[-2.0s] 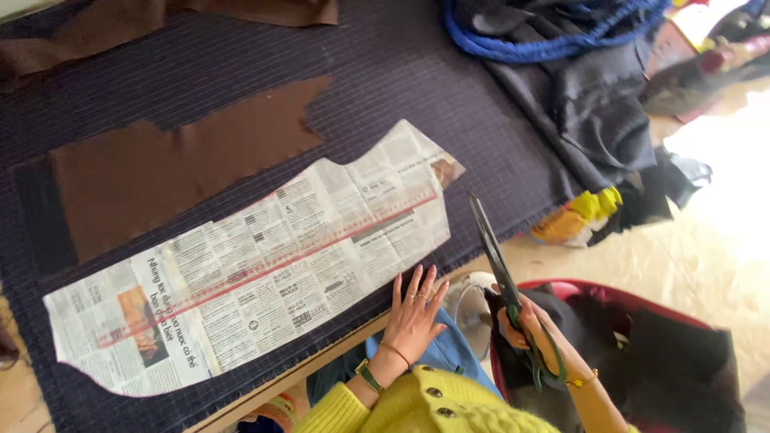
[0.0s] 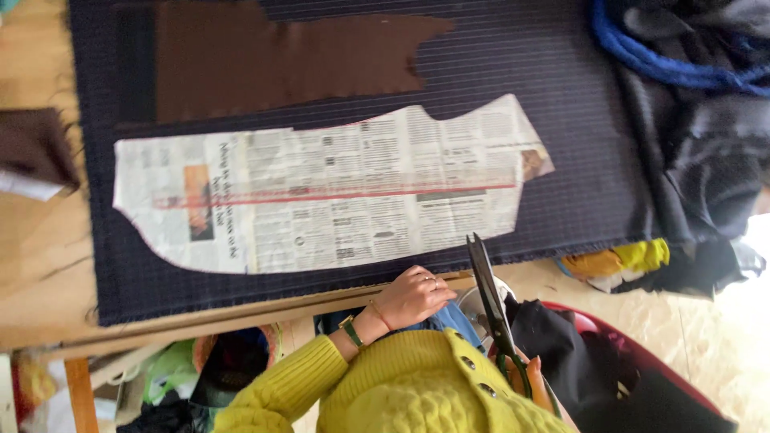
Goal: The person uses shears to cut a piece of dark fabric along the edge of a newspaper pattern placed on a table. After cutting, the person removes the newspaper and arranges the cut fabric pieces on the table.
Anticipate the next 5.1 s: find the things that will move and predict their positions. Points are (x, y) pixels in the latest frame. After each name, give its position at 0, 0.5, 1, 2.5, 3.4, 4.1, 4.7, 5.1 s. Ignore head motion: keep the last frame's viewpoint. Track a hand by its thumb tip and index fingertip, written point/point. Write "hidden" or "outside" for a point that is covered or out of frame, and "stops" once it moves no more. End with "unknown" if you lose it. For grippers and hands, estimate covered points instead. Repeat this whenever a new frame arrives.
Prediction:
large green-handled shears: hidden hidden hidden (516, 308) (523, 289) (515, 280) (519, 275) (521, 274)
left hand: (450, 303)/(449, 296) (450, 300)/(457, 287) (473, 283)/(499, 262) (491, 286)/(515, 256) stops

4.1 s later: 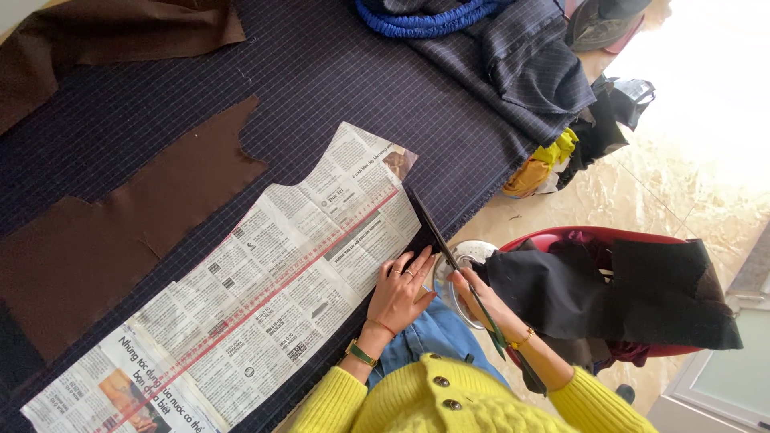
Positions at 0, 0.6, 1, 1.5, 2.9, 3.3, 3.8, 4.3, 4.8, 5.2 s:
large green-handled shears: (455, 267) (453, 262) (453, 261) (443, 282) (378, 242) (381, 232) (384, 226) (386, 224) (387, 226) (432, 230)
left hand: (435, 294)/(435, 256) (435, 293)/(435, 256) (435, 292)/(433, 254) (384, 262)/(373, 225) (312, 223)/(330, 204) (312, 222)/(331, 203) (312, 221)/(331, 203) (313, 221)/(331, 204) (314, 223)/(332, 206) (337, 240)/(350, 212)
right hand: (454, 275)/(451, 285) (455, 269)/(452, 284) (453, 268)/(451, 283) (457, 284)/(435, 305) (379, 236)/(363, 253) (381, 222)/(365, 239) (387, 215)/(367, 233) (389, 214)/(370, 232) (391, 215)/(372, 234) (440, 221)/(421, 243)

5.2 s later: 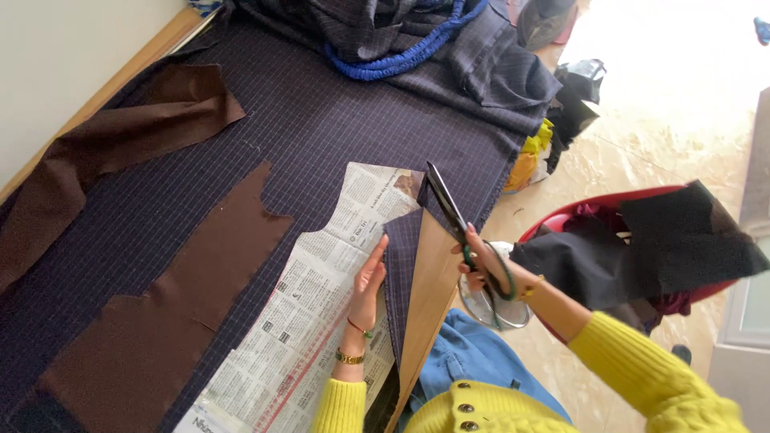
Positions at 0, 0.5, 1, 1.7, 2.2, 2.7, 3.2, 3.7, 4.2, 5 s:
large green-handled shears: (462, 235) (503, 195) (510, 175) (504, 169) (490, 167) (480, 161) (461, 162) (443, 165) (431, 164) (451, 170)
left hand: (383, 265)/(384, 238) (421, 206)/(412, 189) (411, 181)/(383, 168) (414, 178)/(377, 167) (401, 178)/(368, 167) (395, 179)/(362, 167) (390, 177)/(361, 167) (388, 175)/(360, 169) (380, 169)/(353, 164) (451, 227)/(430, 215)
right hand: (469, 224)/(454, 250) (505, 185)/(515, 218) (519, 174)/(511, 194) (513, 169)/(509, 187) (499, 167)/(492, 173) (485, 163)/(500, 173) (467, 160)/(481, 175) (445, 165)/(455, 175) (431, 162)/(440, 173) (462, 174)/(460, 182)

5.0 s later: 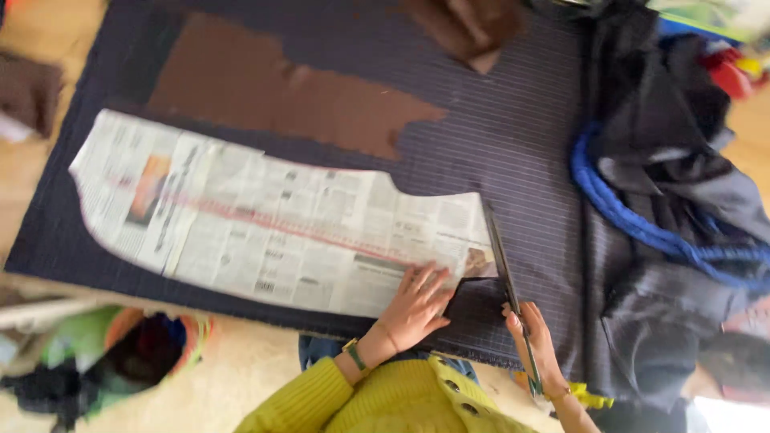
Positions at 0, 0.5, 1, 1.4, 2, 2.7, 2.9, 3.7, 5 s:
large green-handled shears: (511, 301) (457, 342) (437, 369) (492, 393) (542, 379) (518, 358) (516, 359) (501, 349) (433, 328)
left hand: (449, 320)/(453, 293) (370, 363)/(381, 345) (327, 360)/(347, 340) (346, 359)/(352, 343) (396, 364)/(403, 352) (410, 366)/(420, 345) (409, 368)/(411, 346) (415, 359)/(424, 346) (413, 359)/(426, 349)
right hand: (511, 315)/(501, 314) (465, 363)/(458, 362) (438, 395)/(435, 393) (506, 419)/(508, 431) (565, 394)/(543, 385) (532, 379)/(504, 350) (532, 382)/(503, 349) (509, 366)/(489, 340) (439, 340)/(441, 330)

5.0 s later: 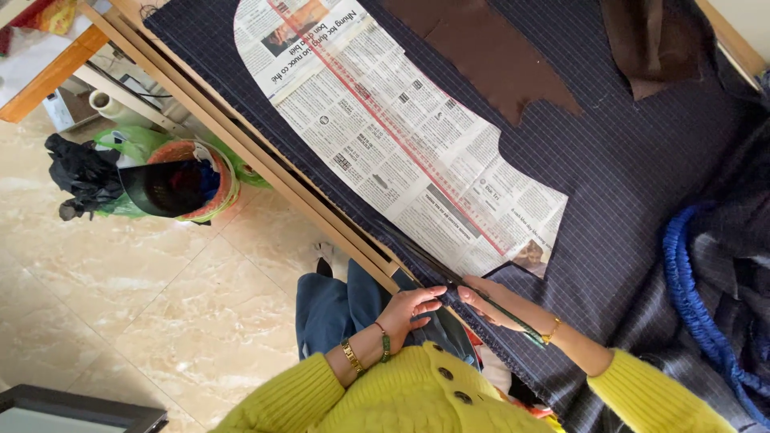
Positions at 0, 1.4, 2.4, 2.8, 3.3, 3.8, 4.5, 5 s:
large green-handled shears: (457, 280) (397, 236) (355, 195) (324, 169) (311, 159) (297, 142) (279, 122) (260, 116)
left hand: (433, 288)/(446, 290) (436, 289)/(447, 296) (307, 173)/(303, 171) (302, 158)/(302, 164) (303, 166)/(302, 171) (299, 167)/(298, 173) (304, 170)/(302, 175) (232, 110)/(223, 96)
right hand: (461, 289)/(460, 289) (392, 236)/(399, 257) (354, 191)/(366, 214) (320, 169)/(333, 193) (307, 156)/(316, 183) (293, 143)/(303, 168) (270, 115)/(287, 146) (252, 107)/(264, 147)

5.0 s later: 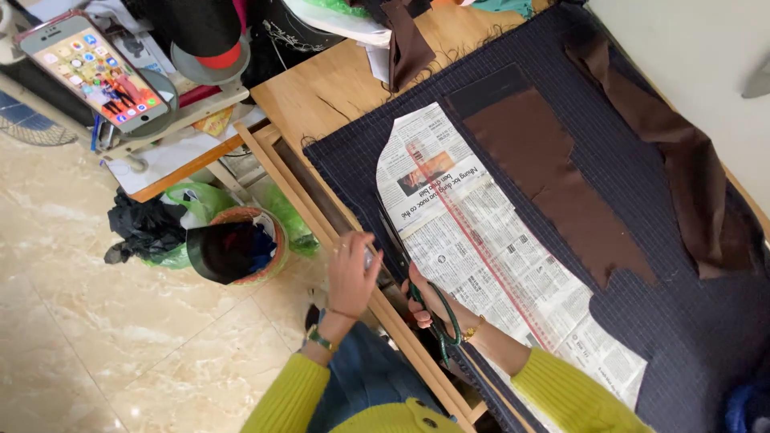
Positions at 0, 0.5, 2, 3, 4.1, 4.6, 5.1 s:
large green-handled shears: (408, 267) (387, 259) (350, 208) (359, 181) (388, 165) (388, 164) (384, 156)
left hand: (380, 253)/(374, 240) (329, 200)/(336, 193) (324, 179)/(330, 176) (325, 176)/(329, 175) (333, 178)/(332, 175) (350, 188)/(340, 149) (345, 174)/(344, 159)
right hand: (408, 263)/(401, 290) (391, 259)/(384, 288) (352, 202)/(330, 220) (359, 177)/(338, 200) (385, 156)/(378, 189) (386, 154)/(379, 191) (385, 150)/(372, 185)

